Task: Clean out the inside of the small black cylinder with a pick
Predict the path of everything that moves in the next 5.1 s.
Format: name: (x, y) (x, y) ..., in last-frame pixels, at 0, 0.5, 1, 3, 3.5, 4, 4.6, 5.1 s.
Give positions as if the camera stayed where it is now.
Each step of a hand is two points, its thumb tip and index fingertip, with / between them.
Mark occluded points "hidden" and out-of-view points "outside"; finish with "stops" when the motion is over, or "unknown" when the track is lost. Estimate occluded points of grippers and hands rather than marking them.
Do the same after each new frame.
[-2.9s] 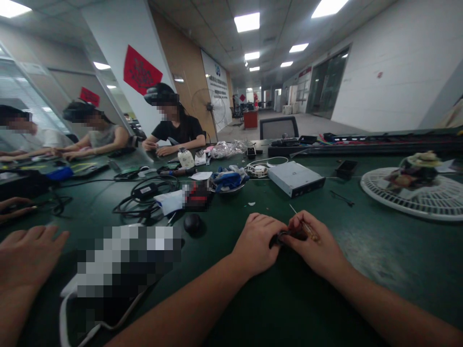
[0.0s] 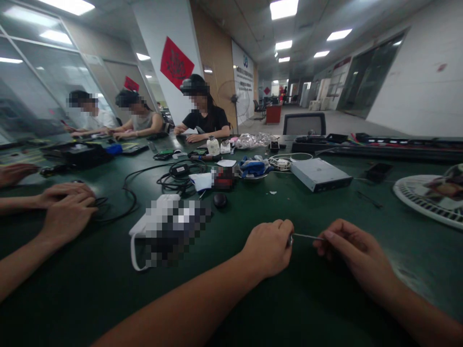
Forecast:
black and chrome cylindrical socket: (289, 239) (287, 238) (286, 236) (280, 237) (280, 237) (280, 237) (283, 239) (293, 250)
thin pick with amber handle: (329, 241) (330, 243) (328, 243) (327, 237) (330, 239) (319, 233) (326, 239) (329, 244)
right hand: (320, 231)/(321, 241) (321, 235)/(325, 246) (319, 233)/(323, 245) (315, 229)/(310, 247) (320, 227)/(313, 244) (307, 244)/(306, 237) (310, 244)/(309, 237) (307, 250)/(315, 244)

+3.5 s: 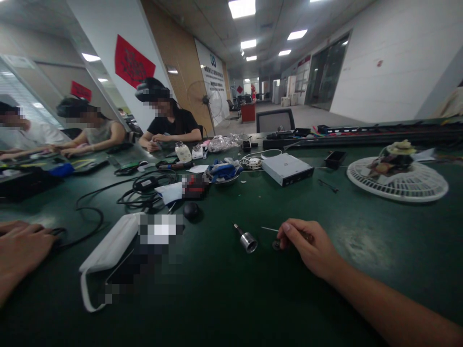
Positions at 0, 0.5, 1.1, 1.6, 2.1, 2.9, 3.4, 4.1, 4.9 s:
black and chrome cylindrical socket: (247, 241) (247, 241) (254, 241) (261, 251) (264, 258) (262, 256) (265, 261) (265, 261) (264, 258)
thin pick with amber handle: (291, 233) (284, 229) (291, 233) (291, 238) (289, 240) (291, 243) (289, 239) (285, 245) (290, 248)
right hand: (281, 224)/(279, 241) (275, 242)/(274, 235) (278, 240)/(276, 234) (273, 248)/(279, 241) (272, 255)/(276, 244) (270, 254)/(278, 251) (270, 256)/(276, 244) (272, 258)/(275, 250) (273, 254)/(278, 251)

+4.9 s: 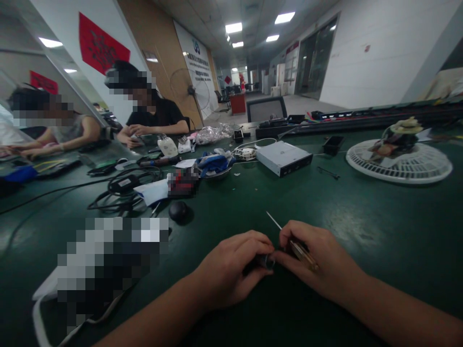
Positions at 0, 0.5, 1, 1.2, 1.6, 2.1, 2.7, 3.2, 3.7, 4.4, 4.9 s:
black and chrome cylindrical socket: (266, 261) (252, 243) (246, 237) (248, 242) (247, 238) (248, 238) (247, 230) (261, 238) (261, 245) (266, 260) (248, 240)
thin pick with amber handle: (296, 247) (299, 239) (294, 243) (296, 248) (292, 250) (293, 248) (284, 245) (296, 234) (300, 239) (291, 235) (289, 237)
left hand: (268, 271)/(276, 258) (255, 250)/(259, 236) (252, 243)/(249, 232) (251, 246)/(252, 237) (250, 244)/(253, 235) (249, 243)/(254, 236) (249, 237)/(255, 219) (262, 247)/(269, 228) (269, 260)/(270, 235) (272, 265)/(276, 253) (247, 245)/(248, 234)
right hand: (276, 255)/(282, 252) (284, 237)/(283, 243) (279, 242)/(282, 247) (279, 247)/(284, 254) (276, 247)/(280, 257) (277, 247)/(279, 254) (275, 260)/(271, 255) (275, 247)/(284, 244) (279, 246)/(288, 248) (276, 257)/(279, 246) (292, 238)/(277, 250)

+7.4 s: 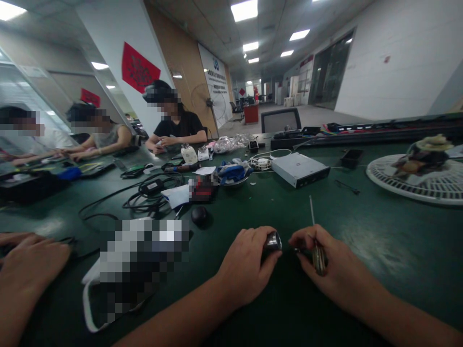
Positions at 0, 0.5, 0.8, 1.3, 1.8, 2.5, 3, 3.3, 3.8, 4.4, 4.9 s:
black and chrome cylindrical socket: (273, 243) (280, 256) (285, 264) (288, 267) (262, 235) (273, 248) (271, 247) (273, 247) (260, 237) (272, 245) (279, 249)
thin pick with amber handle: (316, 245) (326, 245) (321, 243) (316, 246) (317, 260) (317, 256) (317, 259) (317, 256) (304, 258) (310, 246) (311, 237)
small dark metal nut: (297, 250) (291, 256) hidden hidden hidden hidden hidden (295, 269) (294, 259) (294, 250) hidden
left hand: (276, 254)/(278, 236) (278, 265)/(284, 249) (282, 267)/(290, 260) (286, 270)/(298, 260) (260, 240)/(266, 227) (271, 250)/(278, 242) (272, 250)/(277, 241) (272, 250)/(279, 245) (261, 242)/(265, 229) (271, 249)/(278, 234) (279, 256)/(288, 244)
right hand: (303, 255)/(309, 251) (299, 260)/(317, 255) (298, 260)/(313, 250) (297, 268)/(306, 253) (335, 253)/(303, 266) (314, 252)/(308, 269) (312, 246)/(306, 269) (308, 243)/(301, 265) (293, 274)/(300, 276) (303, 257)/(302, 256) (296, 252)/(304, 243)

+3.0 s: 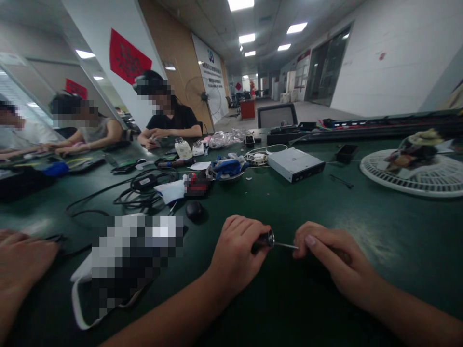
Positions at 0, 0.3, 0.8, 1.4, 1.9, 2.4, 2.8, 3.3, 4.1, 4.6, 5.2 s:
black and chrome cylindrical socket: (266, 240) (268, 241) (255, 231) (267, 238) (274, 242) (272, 246) (274, 256) (274, 259) (254, 232) (255, 237) (260, 239)
thin pick with amber handle: (311, 251) (310, 247) (298, 250) (304, 239) (305, 230) (307, 226) (298, 229) (297, 237) (300, 233) (299, 247) (302, 243)
small dark metal nut: hidden (289, 261) (289, 252) (289, 243) hidden hidden hidden hidden hidden hidden hidden
left hand: (267, 243)/(271, 235) (267, 243)/(274, 238) (256, 235)/(260, 223) (266, 242)/(272, 227) (274, 249)/(282, 237) (275, 259)/(279, 245) (276, 258)/(281, 251) (282, 273)/(281, 250) (256, 237)/(257, 227) (260, 242)/(260, 233) (264, 247)/(265, 236)
right hand: (306, 238)/(300, 261) (302, 236)/(295, 256) (288, 266)/(294, 268) (297, 250)/(296, 249) (290, 245)/(299, 236) (287, 251)/(303, 243) (281, 255)/(293, 240) (285, 259)/(293, 250) (310, 216)/(285, 227) (287, 240)/(283, 249) (289, 235)/(285, 246)

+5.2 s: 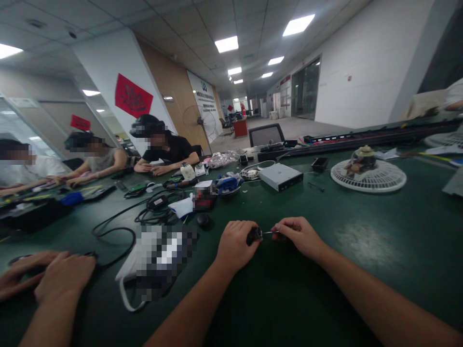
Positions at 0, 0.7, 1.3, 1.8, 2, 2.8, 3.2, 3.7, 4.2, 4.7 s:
black and chrome cylindrical socket: (255, 234) (249, 230) (260, 239) (261, 242) (262, 244) (263, 247) (262, 243) (249, 232) stops
thin pick with amber handle: (282, 231) (287, 219) (285, 222) (280, 224) (281, 221) (280, 225) (279, 226) (278, 226) (280, 230) (278, 232)
left hand: (258, 240)/(258, 231) (253, 235)/(252, 226) (266, 247)/(264, 234) (268, 250)/(266, 239) (267, 251)/(267, 240) (267, 255)/(269, 241) (269, 254)/(266, 233) (249, 236)/(250, 229) (251, 235)/(252, 229) (252, 238)/(256, 227)
right hand: (273, 227)/(272, 236) (284, 211)/(275, 222) (275, 232)/(279, 227) (271, 243)/(276, 236) (270, 241)/(277, 233) (269, 243)/(275, 235) (271, 241)/(273, 235) (280, 215)/(270, 226) (270, 232)/(268, 233) (270, 233)/(268, 234)

